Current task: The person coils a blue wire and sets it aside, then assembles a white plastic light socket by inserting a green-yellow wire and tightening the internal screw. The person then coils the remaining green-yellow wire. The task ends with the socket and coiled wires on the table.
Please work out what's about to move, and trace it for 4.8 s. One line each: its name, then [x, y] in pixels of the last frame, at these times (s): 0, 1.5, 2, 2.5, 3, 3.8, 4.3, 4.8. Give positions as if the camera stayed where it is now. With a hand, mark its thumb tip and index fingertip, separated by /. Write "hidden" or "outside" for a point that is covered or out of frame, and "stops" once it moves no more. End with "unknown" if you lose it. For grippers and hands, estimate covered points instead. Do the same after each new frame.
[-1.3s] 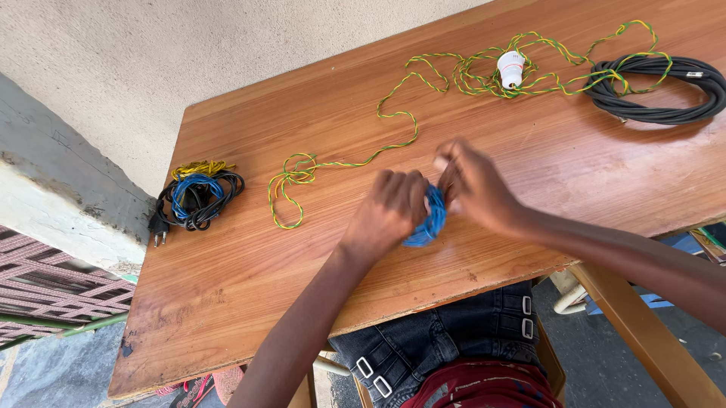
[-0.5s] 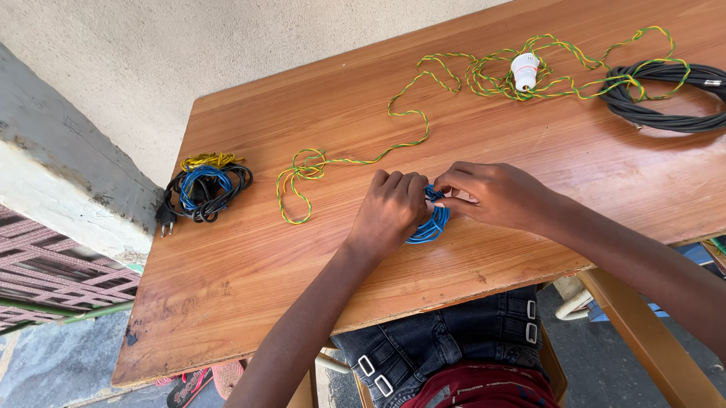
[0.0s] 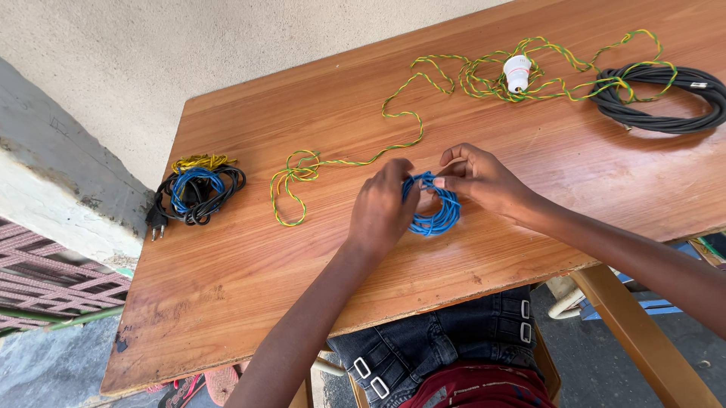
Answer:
left hand: [419, 182]/[408, 165] [411, 177]/[401, 165] [420, 181]/[411, 176] [419, 186]/[413, 178] [422, 189]/[419, 179] [426, 176]/[418, 165] [427, 189]/[436, 168] [429, 193]/[436, 171]
right hand: [439, 182]/[440, 165] [440, 193]/[430, 181] [440, 191]/[436, 180] [441, 187]/[438, 177] [448, 186]/[441, 178] [451, 178]/[450, 173] [451, 179]/[455, 171] [453, 176]/[458, 164]

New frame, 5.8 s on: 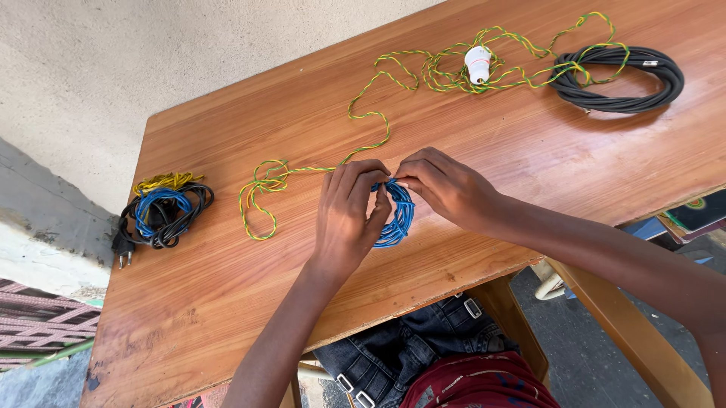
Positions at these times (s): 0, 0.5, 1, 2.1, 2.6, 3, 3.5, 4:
coiled blue wire: [389, 214] [398, 215] [392, 213] [403, 217] [397, 229] [211, 142] [180, 202] [156, 214]
left hand: [383, 191]/[382, 178] [389, 189]/[388, 179] [386, 194]/[383, 179] [388, 197]/[384, 185] [395, 204]/[386, 186] [202, 126]/[188, 112] [157, 197]/[147, 180] [198, 136]/[185, 148]
right hand: [404, 185]/[403, 173] [408, 182]/[406, 173] [400, 189]/[404, 178] [404, 182]/[402, 171] [410, 198]/[409, 182] [455, 174]/[432, 169] [507, 47]/[503, 32] outside

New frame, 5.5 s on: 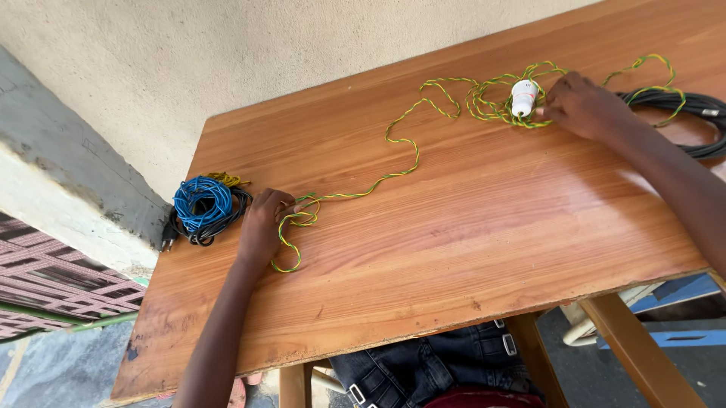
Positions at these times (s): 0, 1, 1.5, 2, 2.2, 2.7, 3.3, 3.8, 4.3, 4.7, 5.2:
white light socket body with orange ring: [522, 104] [546, 107] [543, 109] [530, 107] [514, 127] [440, 214] [452, 242] [418, 234] [425, 240] [416, 233] [457, 215]
white socket cover: [524, 90] [553, 89] [549, 93] [524, 112] [504, 148] [434, 241] [451, 245] [415, 212] [412, 228] [401, 223] [430, 216]
green-yellow twisted wire: [484, 104] [484, 104] [487, 102] [475, 106] [465, 111] [487, 104] [480, 111] stops
left hand: [296, 212]/[290, 203] [300, 208]/[296, 204] [310, 214]/[302, 194] [294, 221]/[299, 192] [275, 214]/[288, 177] [393, 226]/[391, 174] [424, 245]/[419, 205] [412, 221]/[402, 206] [410, 227]/[403, 205] [408, 212]/[390, 210] [412, 222]/[396, 178]
right hand: [544, 115]/[552, 104] [519, 136]/[521, 103] [515, 131]/[512, 110] [515, 120]/[504, 103] [507, 133]/[493, 120] [453, 198]/[442, 184] [436, 212]/[430, 218] [421, 231]/[408, 197] [418, 242]/[407, 227] [418, 247]/[406, 213] [437, 216]/[435, 191]

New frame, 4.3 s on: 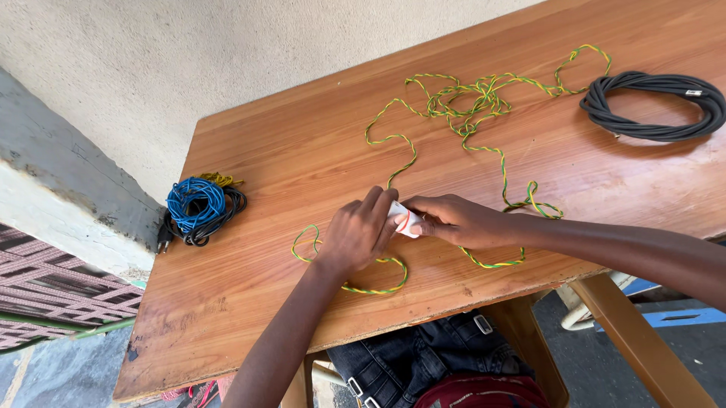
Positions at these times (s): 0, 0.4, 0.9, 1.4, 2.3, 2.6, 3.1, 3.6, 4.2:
white light socket body with orange ring: [411, 224] [409, 216] [425, 193] [420, 202] [411, 209] [412, 211] [412, 214] [414, 217] [408, 209]
white socket cover: [397, 213] [394, 207] [400, 195] [396, 207] [385, 212] stops
left hand: [402, 218]/[394, 197] [400, 203]/[383, 202] [404, 212]/[386, 170] [400, 214]/[381, 174] [397, 223]/[381, 207] [394, 221]/[375, 211] [395, 220]/[370, 214] [392, 216]/[377, 211] [377, 188]/[385, 229]
right hand: [411, 232]/[400, 219] [411, 238]/[398, 205] [428, 206]/[425, 181] [428, 214]/[421, 188] [418, 226]/[411, 194] [418, 226]/[411, 194] [415, 229]/[412, 195] [427, 230]/[417, 203] [428, 214]/[413, 209]

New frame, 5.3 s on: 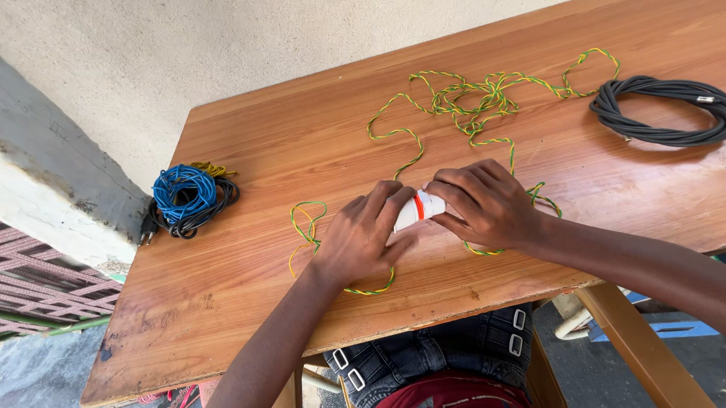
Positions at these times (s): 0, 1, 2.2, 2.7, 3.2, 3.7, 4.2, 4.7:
white light socket body with orange ring: [429, 204] [427, 187] [447, 195] [434, 208] [460, 213] [468, 214] [454, 199] [427, 217]
white socket cover: [406, 213] [392, 204] [399, 222] [403, 241] stops
left hand: [414, 232]/[405, 188] [408, 215]/[390, 178] [422, 239]/[407, 179] [423, 236]/[416, 204] [414, 243]/[438, 224] [412, 247]/[439, 221] [409, 234]/[419, 209] [422, 233]/[411, 187]
right hand: [433, 218]/[430, 188] [436, 201]/[433, 168] [448, 203]/[451, 174] [436, 216]/[431, 187] [459, 210]/[465, 193] [471, 209]/[470, 191] [458, 205]/[454, 182] [445, 231]/[432, 191]

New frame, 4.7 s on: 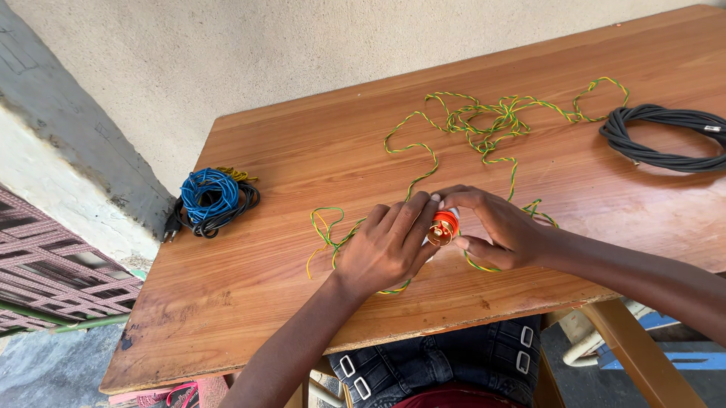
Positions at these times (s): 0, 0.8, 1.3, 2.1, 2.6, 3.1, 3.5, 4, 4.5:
white light socket body with orange ring: [444, 227] [453, 231] [457, 232] [455, 231] [448, 218] [446, 215] [445, 218] [435, 216] [441, 230]
left hand: [439, 241]/[431, 196] [445, 239]/[429, 211] [441, 238]/[434, 210] [447, 244]/[430, 213] [420, 232]/[423, 209] [422, 231]/[420, 219] [434, 240]/[432, 209] [433, 238]/[424, 205] [444, 249]/[438, 218]
right hand: [460, 241]/[449, 203] [460, 248]/[446, 215] [457, 248]/[455, 217] [463, 245]/[444, 210] [455, 235]/[436, 202] [448, 234]/[433, 191] [445, 244]/[434, 194] [437, 241]/[437, 218] [449, 237]/[446, 224]

